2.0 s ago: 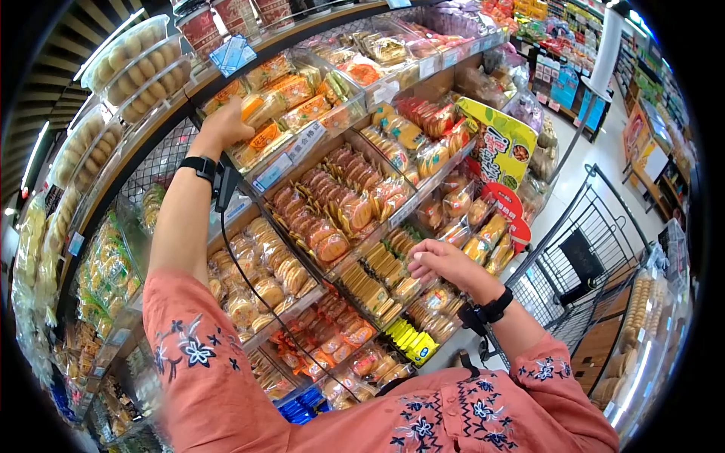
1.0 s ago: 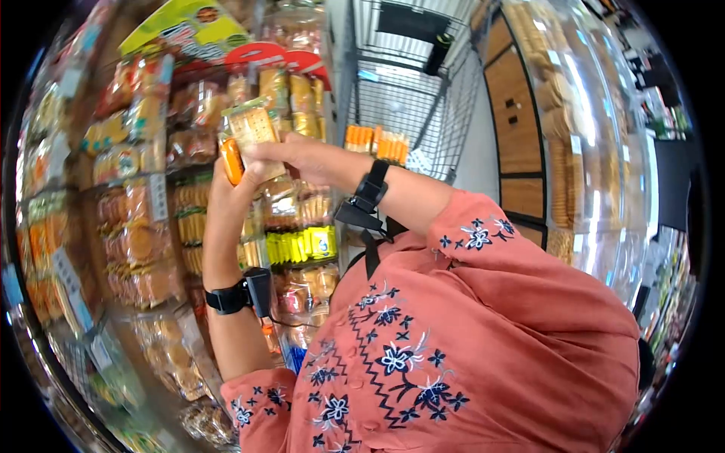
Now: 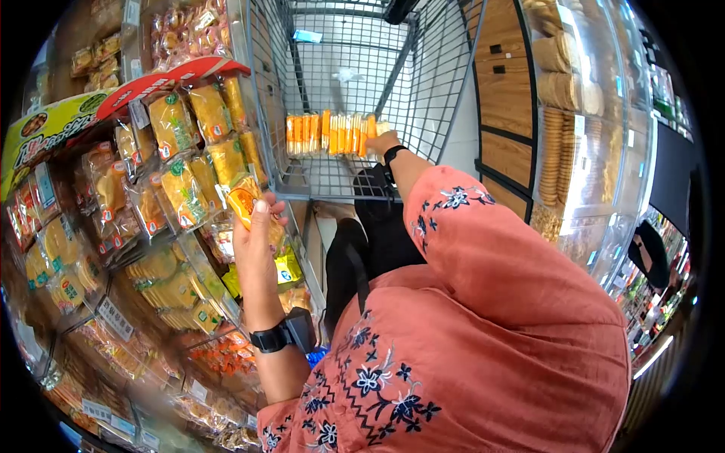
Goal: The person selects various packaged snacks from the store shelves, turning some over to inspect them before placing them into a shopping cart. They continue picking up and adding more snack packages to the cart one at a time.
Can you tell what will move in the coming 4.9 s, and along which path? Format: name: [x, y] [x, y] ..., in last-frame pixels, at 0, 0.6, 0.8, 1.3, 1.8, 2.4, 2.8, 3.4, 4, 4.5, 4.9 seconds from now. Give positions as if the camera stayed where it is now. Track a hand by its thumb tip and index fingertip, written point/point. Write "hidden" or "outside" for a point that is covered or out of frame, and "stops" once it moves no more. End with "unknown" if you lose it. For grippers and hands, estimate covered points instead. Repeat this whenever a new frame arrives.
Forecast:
orange cracker packet: [247, 202] [286, 174] [318, 148] [392, 133] [397, 135] hidden hidden hidden hidden hidden hidden
orange cracker packet with pale back: [110, 439] [110, 439] [110, 439] [110, 439] [110, 439] [110, 439] [108, 438] [110, 432] [108, 433] [106, 425] [110, 433]
left hand: [256, 201]/[265, 194] [302, 174]/[303, 175] [338, 159]/[329, 153] [318, 186]/[294, 169] [269, 249]/[252, 232] outside [114, 435]/[100, 438] [106, 436]/[99, 430] [96, 434]/[97, 423] [98, 417]/[85, 407] [101, 424]/[87, 411]
right hand: [364, 143]/[393, 137] [384, 136]/[391, 139] [353, 116]/[350, 131] [387, 113]/[388, 117] [385, 135]/[385, 138] [323, 102]/[322, 106] [234, 228]/[229, 215] [259, 226]/[260, 217] [233, 268]/[236, 256] [244, 277]/[249, 266] [222, 298]/[225, 287]

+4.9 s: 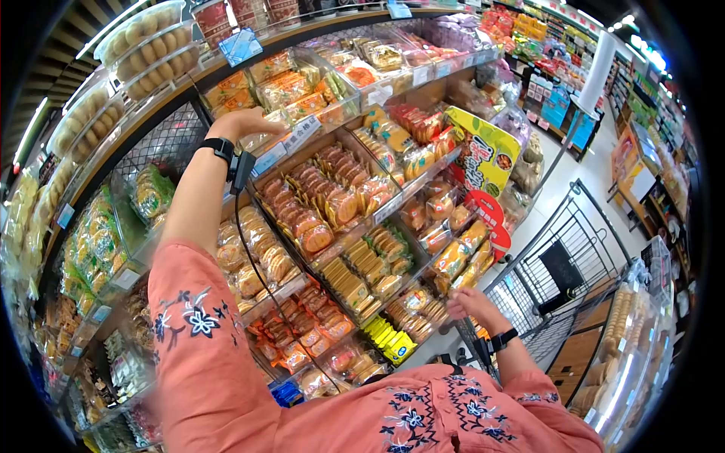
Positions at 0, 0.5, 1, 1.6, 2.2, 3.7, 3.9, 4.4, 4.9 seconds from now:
orange printed cracker packet: [306, 106] [306, 106] [306, 106] [306, 106] [306, 106] [291, 104] stops
bunch of orange cracker packets: hidden [271, 67] [271, 67] [271, 67] [274, 72] [278, 76] [279, 76] [268, 84] [265, 84]
left hand: [284, 131]/[259, 112] [271, 108]/[251, 114] [258, 102]/[246, 118] [261, 104]/[249, 116] [261, 105]/[248, 119] [267, 120]/[256, 95] [266, 117]/[259, 90] [260, 119]/[252, 96] [265, 118]/[254, 97]
right hand: [455, 295]/[451, 297] [426, 129]/[420, 124] [291, 56]/[299, 58] [276, 46]/[282, 52] [275, 70]/[285, 55] [301, 85]/[283, 66] [303, 92]/[278, 67] [277, 88]/[270, 80] [272, 100]/[267, 77]

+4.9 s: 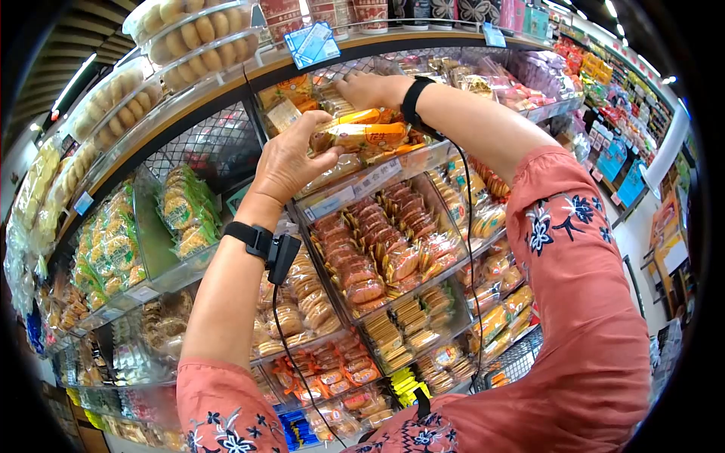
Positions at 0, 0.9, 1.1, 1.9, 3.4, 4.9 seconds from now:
orange printed cracker packet: [365, 136] hidden hidden hidden [507, 404] hidden
bunch of orange cracker packets: [338, 97] hidden hidden [504, 417] [511, 419] hidden

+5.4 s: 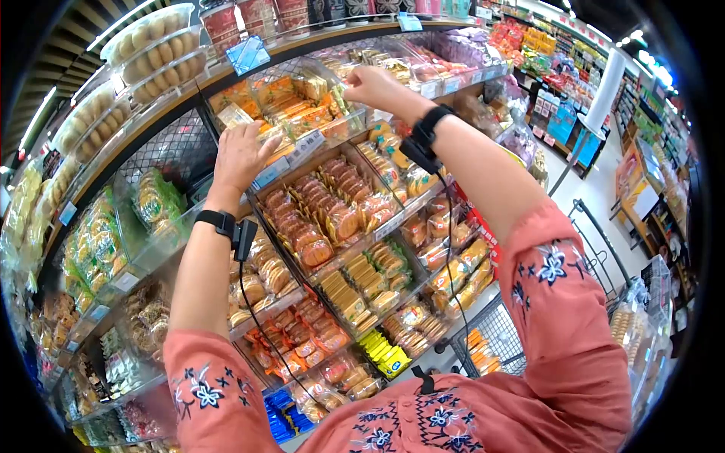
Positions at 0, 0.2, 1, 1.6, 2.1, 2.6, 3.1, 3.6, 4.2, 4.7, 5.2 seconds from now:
stack of orange and yellow cracker packets: [334, 101] [334, 101] [326, 94] [326, 93] [334, 86] [281, 95] [275, 107] stops
right hand: [345, 93]/[353, 86] [326, 93]/[340, 82] [327, 101]/[330, 90] [326, 104]/[330, 92] [322, 82]/[341, 77] [277, 104]/[290, 82] [303, 82]/[310, 71] [306, 85]/[308, 82] [293, 80]/[305, 68] [262, 113]/[287, 89] [268, 120]/[279, 105]

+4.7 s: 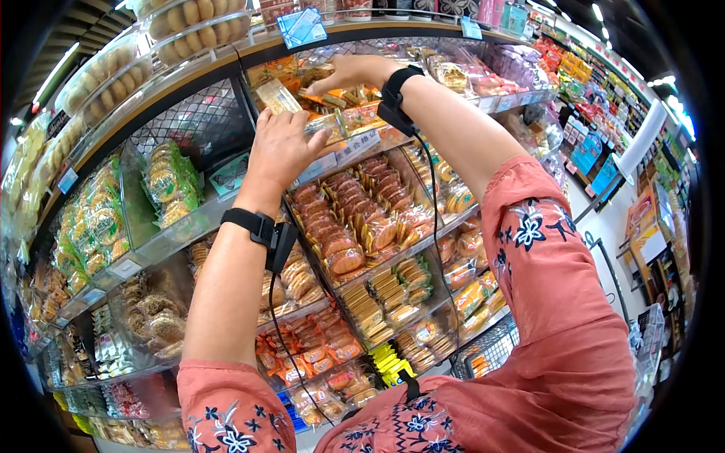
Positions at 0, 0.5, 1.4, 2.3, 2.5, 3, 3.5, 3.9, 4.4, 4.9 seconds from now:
stack of orange and yellow cracker packets: [328, 97] [328, 98] [446, 109] [547, 353] [523, 369] [497, 375] [489, 376] hidden hidden hidden
left hand: [324, 132]/[305, 116] [322, 132]/[306, 119] [324, 131]/[306, 118] [527, 345]/[520, 334] [524, 358]/[514, 351] [505, 368]/[495, 365] [483, 378]/[487, 362] [516, 354]/[514, 340] [361, 133]/[345, 93] [325, 138]/[306, 118]
right hand: [313, 97]/[341, 74] [317, 106]/[329, 90] [455, 143]/[451, 93] [547, 357]/[547, 354] [524, 371]/[522, 374] [492, 371]/[495, 379] [480, 382]/[479, 384] [490, 371]/[488, 369] [510, 291]/[503, 281] [408, 81]/[410, 91]

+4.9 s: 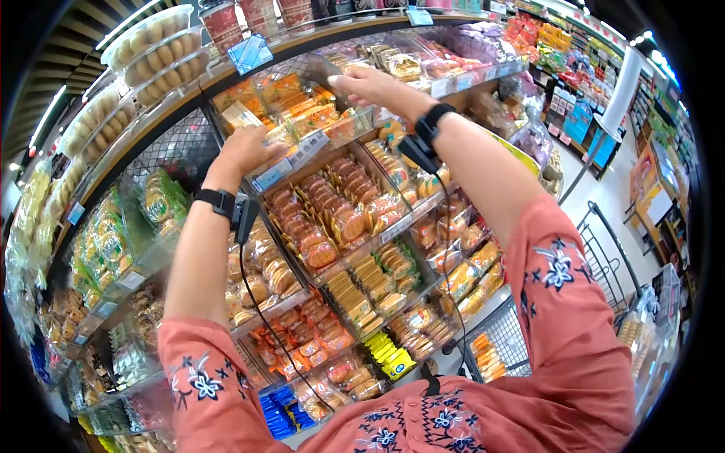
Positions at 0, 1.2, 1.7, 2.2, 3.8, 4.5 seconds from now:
right hand: [332, 84]/[346, 90] [296, 108]/[311, 98] [318, 129]/[310, 99] [315, 127]/[309, 98] [331, 110]/[316, 78] unknown

